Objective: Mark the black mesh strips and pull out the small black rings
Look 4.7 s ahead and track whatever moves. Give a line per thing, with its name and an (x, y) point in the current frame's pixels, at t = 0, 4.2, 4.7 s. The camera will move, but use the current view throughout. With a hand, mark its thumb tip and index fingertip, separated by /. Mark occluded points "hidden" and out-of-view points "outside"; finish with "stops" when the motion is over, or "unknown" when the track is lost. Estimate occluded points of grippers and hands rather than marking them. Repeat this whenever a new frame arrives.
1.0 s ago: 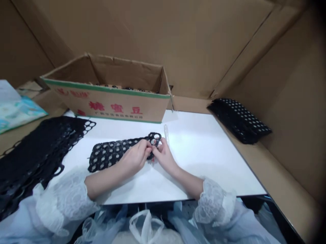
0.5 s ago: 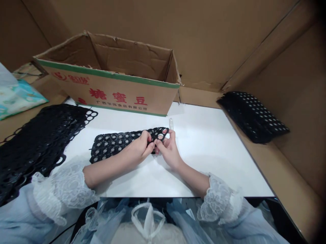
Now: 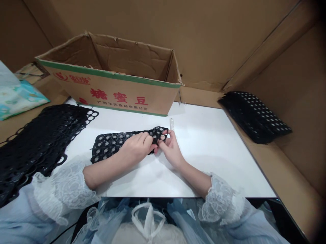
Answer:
black mesh strip: (125, 142) (138, 153) (149, 167)
left hand: (155, 146)/(149, 145) (95, 159)/(105, 155) (93, 151)/(96, 145)

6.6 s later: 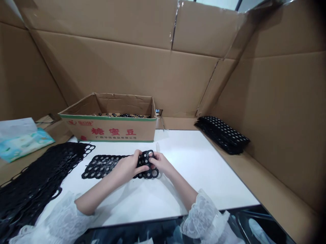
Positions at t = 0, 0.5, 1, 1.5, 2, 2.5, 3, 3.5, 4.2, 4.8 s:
black mesh strip: (116, 166) (117, 165) (116, 166) (116, 166) (117, 165) (120, 163) (119, 163) (124, 162) (118, 161) (119, 161)
left hand: (148, 165)/(143, 157) (147, 159)/(148, 158) (141, 155)/(143, 156) (133, 149)/(135, 150) (141, 158)/(141, 163) (144, 159)/(145, 161) (144, 158)/(146, 159) (115, 108)/(116, 110) (146, 159)/(143, 154) (146, 162)/(147, 157)
right hand: (149, 160)/(150, 159) (148, 160)/(149, 155) (147, 160)/(148, 160) (146, 161)/(148, 158) (143, 156)/(149, 155) (146, 159)/(151, 154) (144, 155)/(149, 154) (145, 155)/(148, 155) (148, 152)/(149, 158) (147, 155)/(148, 162)

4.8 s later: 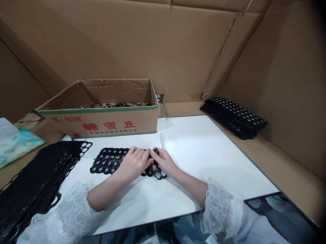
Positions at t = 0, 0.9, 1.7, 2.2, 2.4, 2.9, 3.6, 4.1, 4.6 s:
black mesh strip: (120, 161) (122, 161) (125, 161) (121, 160) (119, 160) (132, 161) (126, 160) (121, 160) (131, 164)
small black ring: hidden hidden hidden hidden (138, 147) (117, 138) hidden hidden hidden
small black ring: hidden hidden hidden hidden hidden hidden hidden (139, 151) (88, 99)
left hand: (151, 158)/(151, 151) (148, 158)/(147, 163) (149, 158)/(150, 157) (143, 150)/(145, 152) (139, 148)/(142, 149) (126, 139)/(129, 141) (151, 159)/(149, 159) (148, 151)/(145, 154) (93, 90)/(95, 91)
right hand: (152, 151)/(153, 158) (150, 150)/(153, 154) (148, 154)/(152, 154) (146, 154)/(153, 154) (144, 154)/(150, 156) (149, 150)/(156, 158) (149, 151)/(150, 160) (148, 152)/(153, 158) (148, 155)/(155, 159)

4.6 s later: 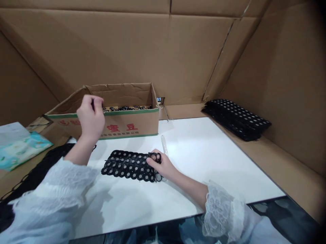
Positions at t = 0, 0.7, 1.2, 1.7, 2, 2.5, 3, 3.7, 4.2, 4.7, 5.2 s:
black mesh strip: (132, 165) (127, 161) (134, 165) (134, 164) (131, 161) (127, 160) (134, 164) (129, 160) (136, 163) (135, 159) (138, 165)
left hand: (98, 95)/(100, 96) (152, 157)/(150, 152) (108, 120)/(110, 116) (129, 122)/(129, 121) (155, 164)/(154, 165) (144, 154)/(145, 156) (107, 94)/(103, 97) (148, 157)/(150, 156) (101, 94)/(98, 94) (156, 168)/(151, 165) (105, 113)/(108, 111)
right hand: (149, 157)/(156, 161) (152, 153)/(152, 155) (154, 153)/(155, 157) (155, 150)/(155, 152) (155, 151)/(155, 155) (149, 159)/(155, 159) (154, 153)/(157, 158) (152, 155)/(152, 158) (154, 151)/(153, 155) (155, 151)/(155, 160) (156, 150)/(156, 158)

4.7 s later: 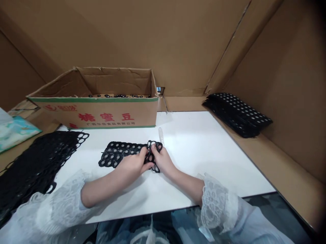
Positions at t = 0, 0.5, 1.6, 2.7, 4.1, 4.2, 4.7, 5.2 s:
black mesh strip: (130, 151) (133, 157) (139, 160) (131, 151) (135, 153) (141, 149) (140, 151) (136, 155)
left hand: (152, 161)/(147, 157) (95, 99)/(100, 96) (146, 147)/(147, 147) (152, 164)/(147, 157) (133, 124)/(128, 124) (148, 150)/(140, 145) (128, 132)/(128, 134) (111, 91)/(107, 93)
right hand: (152, 143)/(151, 152) (153, 143)/(152, 151) (149, 152)/(149, 147) (150, 146)/(150, 153) stops

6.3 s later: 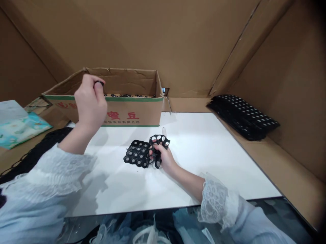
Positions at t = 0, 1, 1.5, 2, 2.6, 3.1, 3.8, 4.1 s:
black mesh strip: (144, 153) (150, 159) (149, 157) (145, 155) (149, 151) (145, 153) (151, 155) (149, 158)
left hand: (101, 85)/(104, 84) (155, 150)/(154, 147) (147, 141)/(148, 146) (100, 81)/(99, 77) (151, 158)/(149, 154) (120, 119)/(120, 121) (151, 145)/(147, 141) (150, 144)/(151, 147)
right hand: (156, 146)/(155, 143) (154, 144)/(158, 152) (151, 147)/(152, 150) (154, 142)/(154, 152) (148, 152)/(156, 151) (152, 153)/(158, 150) (154, 150)/(152, 146) (151, 145)/(151, 145)

